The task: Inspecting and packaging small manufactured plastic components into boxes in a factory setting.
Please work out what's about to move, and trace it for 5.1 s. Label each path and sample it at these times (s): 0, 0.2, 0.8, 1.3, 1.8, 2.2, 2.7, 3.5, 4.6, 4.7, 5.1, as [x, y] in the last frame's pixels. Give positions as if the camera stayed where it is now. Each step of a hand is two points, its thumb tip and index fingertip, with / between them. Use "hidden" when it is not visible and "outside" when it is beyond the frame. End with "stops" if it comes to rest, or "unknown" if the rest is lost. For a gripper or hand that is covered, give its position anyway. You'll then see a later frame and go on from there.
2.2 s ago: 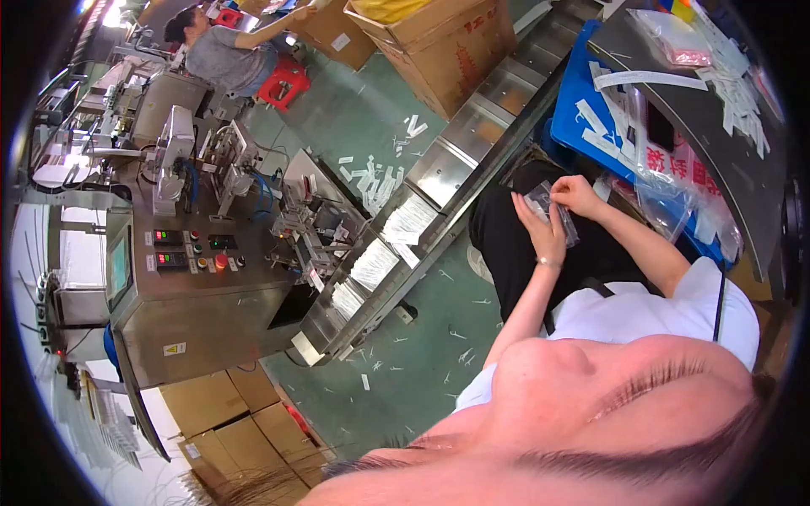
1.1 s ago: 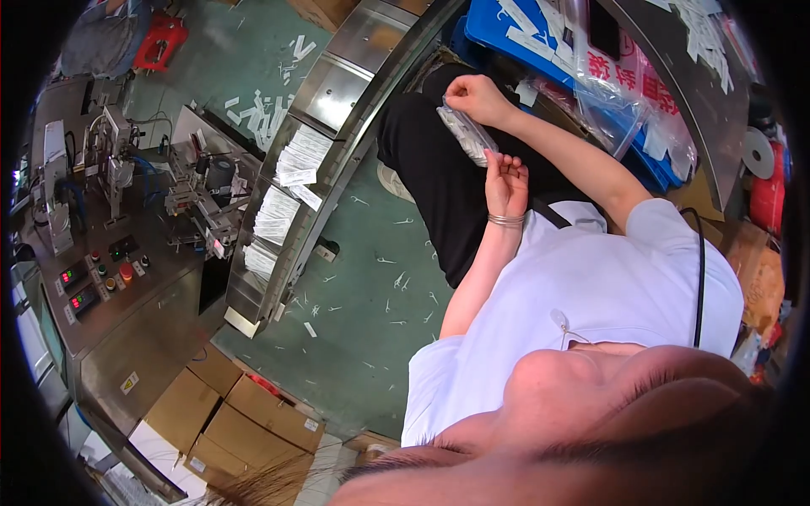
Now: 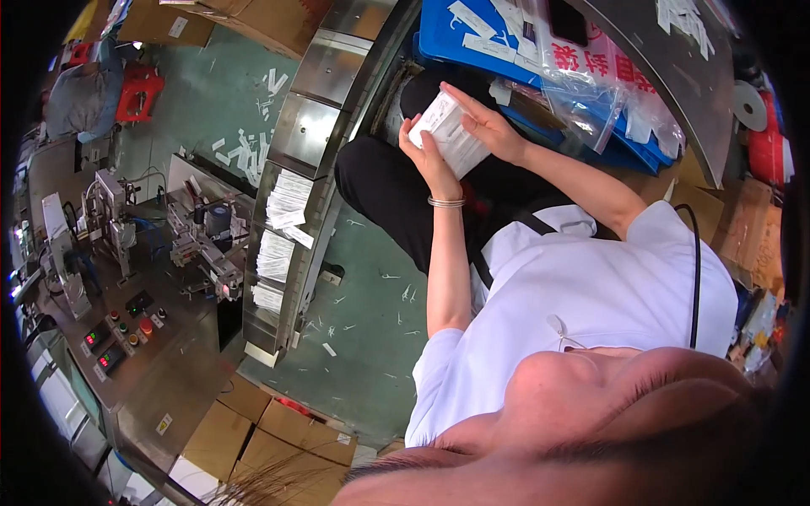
clear zip bag of white packets: [451, 134] [451, 133] [522, 147] [675, 225] [595, 245] hidden hidden hidden hidden hidden hidden
clear zip bag: hidden hidden hidden hidden hidden hidden [418, 153] [365, 184] [376, 162] [376, 156] [393, 166]
left hand: [415, 132]/[413, 117] [431, 135]/[414, 122] [497, 121]/[504, 108] [664, 192]/[660, 189] [460, 109]/[452, 100] [440, 135]/[423, 128] [414, 145]/[414, 141] [377, 186]/[382, 187] [398, 158]/[403, 156] [391, 155]/[395, 156] [405, 160]/[413, 167]
right hand: [467, 110]/[450, 87] [477, 86]/[456, 85] [558, 115]/[547, 117] [660, 239]/[674, 241] [589, 258]/[598, 251] [698, 242]/[697, 248] [423, 135]/[425, 125] [386, 192]/[380, 186] [416, 158]/[408, 153] [405, 176]/[400, 171] [415, 168]/[419, 166]

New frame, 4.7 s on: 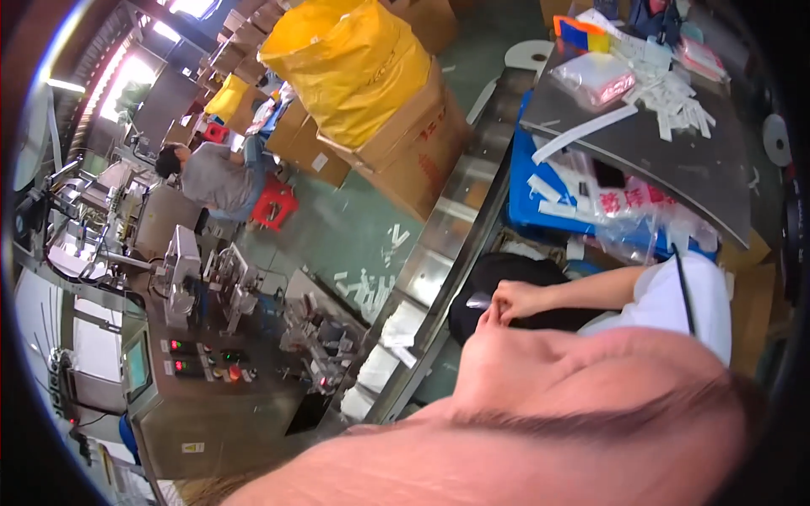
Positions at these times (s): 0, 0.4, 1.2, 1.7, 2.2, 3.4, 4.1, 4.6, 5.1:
clear zip bag: [481, 301] [493, 308] [492, 302] [500, 309] hidden [493, 313] [504, 310] [515, 297] [502, 305]
bundle of white wrapped packets: [402, 326] [402, 326] [402, 326] [402, 326] [408, 334] [413, 299] [496, 265] [517, 297] [516, 299]
left hand: [493, 303]/[496, 305] [503, 304]/[509, 310] [504, 305]/[513, 312] [458, 333]/[474, 333] [396, 360]/[418, 350] [383, 314]/[403, 291] [507, 315]/[493, 318] [514, 305]/[516, 300] [507, 307]/[502, 304]
right hand: [502, 316]/[499, 313] [510, 309]/[514, 309] [512, 309]/[507, 306] [485, 297]/[462, 286] [403, 341]/[418, 298] [421, 312]/[406, 286] [510, 283]/[484, 257] [527, 291]/[505, 284] [521, 294]/[505, 289]

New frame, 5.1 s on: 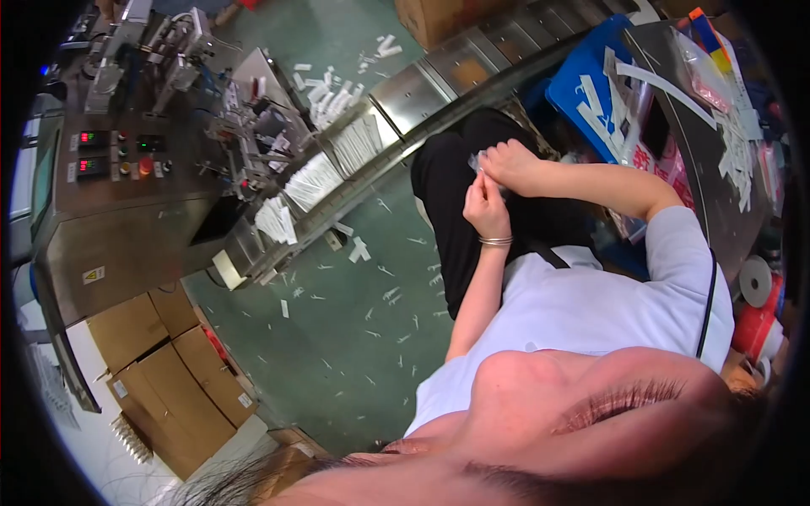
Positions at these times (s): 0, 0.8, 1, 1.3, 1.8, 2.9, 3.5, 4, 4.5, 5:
clear zip bag: [483, 168] [494, 166] [501, 174] [499, 161] [484, 181] [509, 204] stops
bundle of white wrapped packets: [505, 172] [501, 173] [506, 182] hidden hidden [510, 207] stops
bundle of white wrapped packets: [356, 143] [356, 143] [356, 143] [356, 143] [356, 143] [392, 109] [441, 106] [498, 131] [504, 138] [536, 171]
left hand: [490, 174]/[485, 168] [495, 167]/[486, 161] [516, 191]/[501, 165] [523, 189]/[509, 155] [519, 195]/[507, 165] [418, 176]/[409, 173] [412, 123]/[415, 117] [473, 116]/[477, 109] [511, 138]/[495, 122] [515, 153]/[508, 150]
right hand: [506, 170]/[493, 154] [505, 172]/[503, 163] [506, 165]/[505, 161] [504, 163]/[506, 159] [511, 189]/[513, 171] [378, 118]/[400, 115] [445, 136]/[434, 111] [489, 156]/[482, 120] [494, 169]/[482, 144] [527, 191]/[519, 153]

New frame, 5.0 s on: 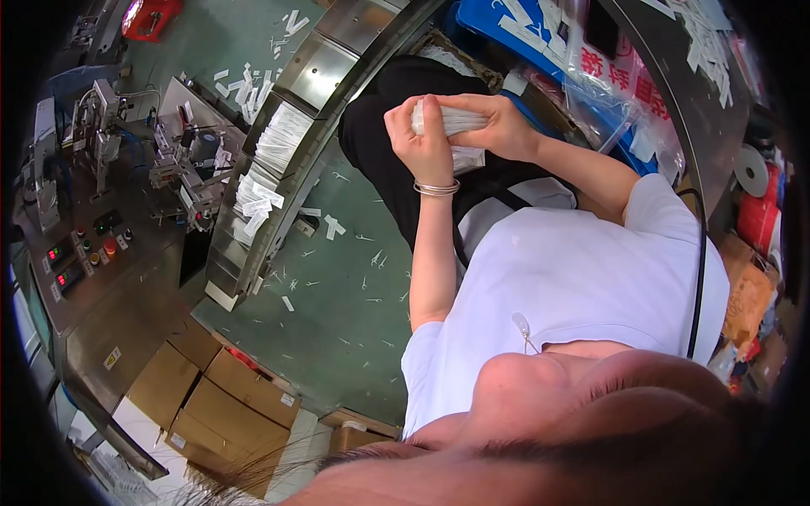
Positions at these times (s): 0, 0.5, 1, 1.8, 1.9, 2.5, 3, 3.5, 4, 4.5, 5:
clear zip bag: [466, 157] [439, 142] [437, 143] [438, 143] [440, 144] [418, 144] [423, 130] [410, 129] [395, 114] [400, 109] [407, 111]
bundle of white wrapped packets: [467, 158] [439, 144] [424, 141] hidden hidden hidden hidden hidden hidden hidden hidden
bundle of white wrapped packets: [448, 120] [486, 112] [457, 137] [436, 142] [434, 145] hidden hidden hidden hidden hidden hidden
left hand: [431, 100]/[425, 98] [461, 151]/[446, 151] [439, 157]/[445, 160] [434, 156]/[434, 162] [436, 155]/[436, 161] [465, 139]/[440, 116] [446, 136]/[399, 124] [399, 144]/[398, 141] [393, 129]/[391, 125] [364, 113]/[362, 112] [385, 104]/[385, 103]
right hand: [457, 137]/[435, 100] [498, 121]/[475, 89] [477, 146]/[442, 129] [460, 149]/[440, 130] [456, 148]/[438, 125] [441, 167]/[431, 117] [438, 119]/[438, 111] [422, 166]/[422, 160] [416, 142]/[415, 134] [424, 143]/[419, 141] [422, 146]/[421, 137]

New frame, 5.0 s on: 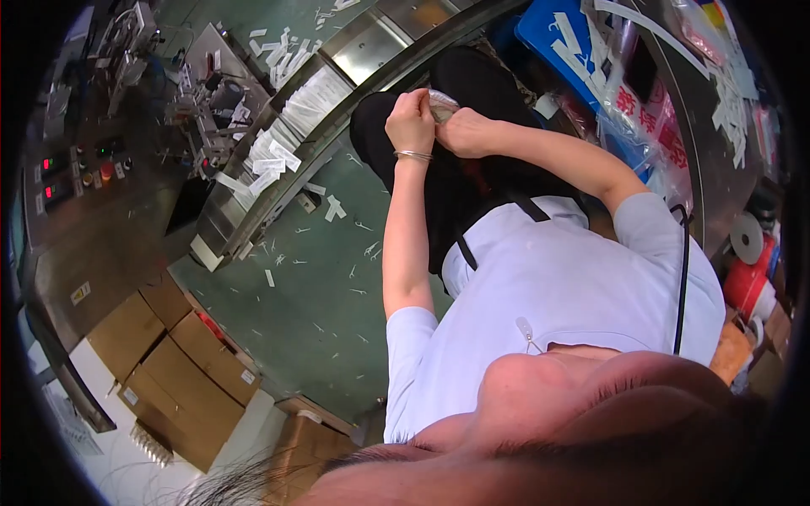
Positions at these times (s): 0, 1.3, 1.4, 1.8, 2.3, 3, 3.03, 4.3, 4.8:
left hand: [428, 93]/[428, 92] [414, 82]/[413, 79] [415, 83]/[415, 78] [417, 79]/[419, 74] [420, 123]/[432, 135] [472, 142]/[485, 130] [472, 142]/[485, 130] [468, 135]/[479, 130] [477, 132]/[488, 132]
right hand: [451, 144]/[451, 135] [459, 147]/[452, 135] [462, 147]/[460, 142] [481, 134]/[482, 120] [469, 139]/[476, 138] [471, 135]/[476, 135] [471, 135]/[476, 135] [456, 105]/[460, 105] [462, 112]/[466, 110]

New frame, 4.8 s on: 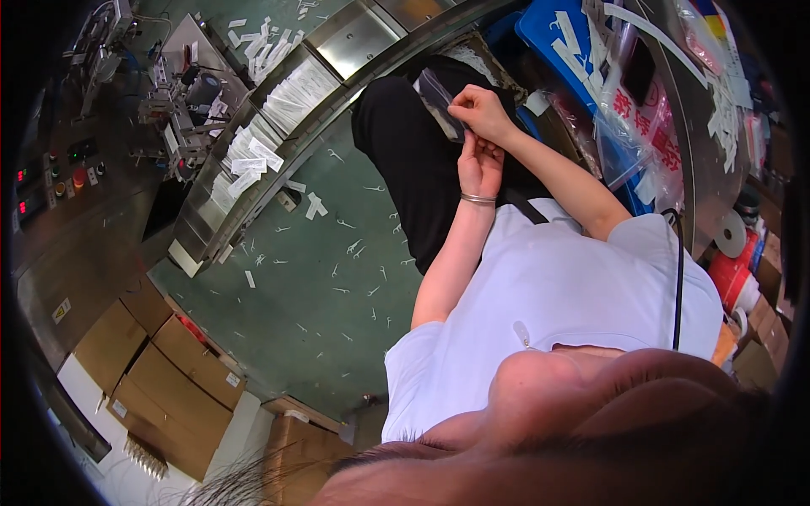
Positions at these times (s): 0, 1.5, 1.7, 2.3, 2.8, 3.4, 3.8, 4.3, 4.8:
clear zip bag: [439, 105] [486, 98] [480, 104] [518, 116] [647, 296] hidden hidden hidden hidden
empty clear zip bag: hidden hidden hidden hidden hidden hidden hidden [423, 105] [418, 132]
left hand: [468, 129]/[480, 129] [430, 97]/[428, 96] [427, 88]/[436, 81] [490, 100]/[479, 82] [611, 180]/[610, 162] [435, 98]/[430, 85] [456, 122]/[446, 112] [428, 128]/[433, 124] [416, 131]/[419, 132]
right hand: [454, 108]/[458, 106] [518, 77]/[511, 72] [506, 78]/[500, 56] [554, 99]/[550, 73] [641, 292]/[649, 302] [604, 322]/[591, 320] [678, 217]/[669, 217] [443, 98]/[445, 89] [426, 120]/[424, 118]

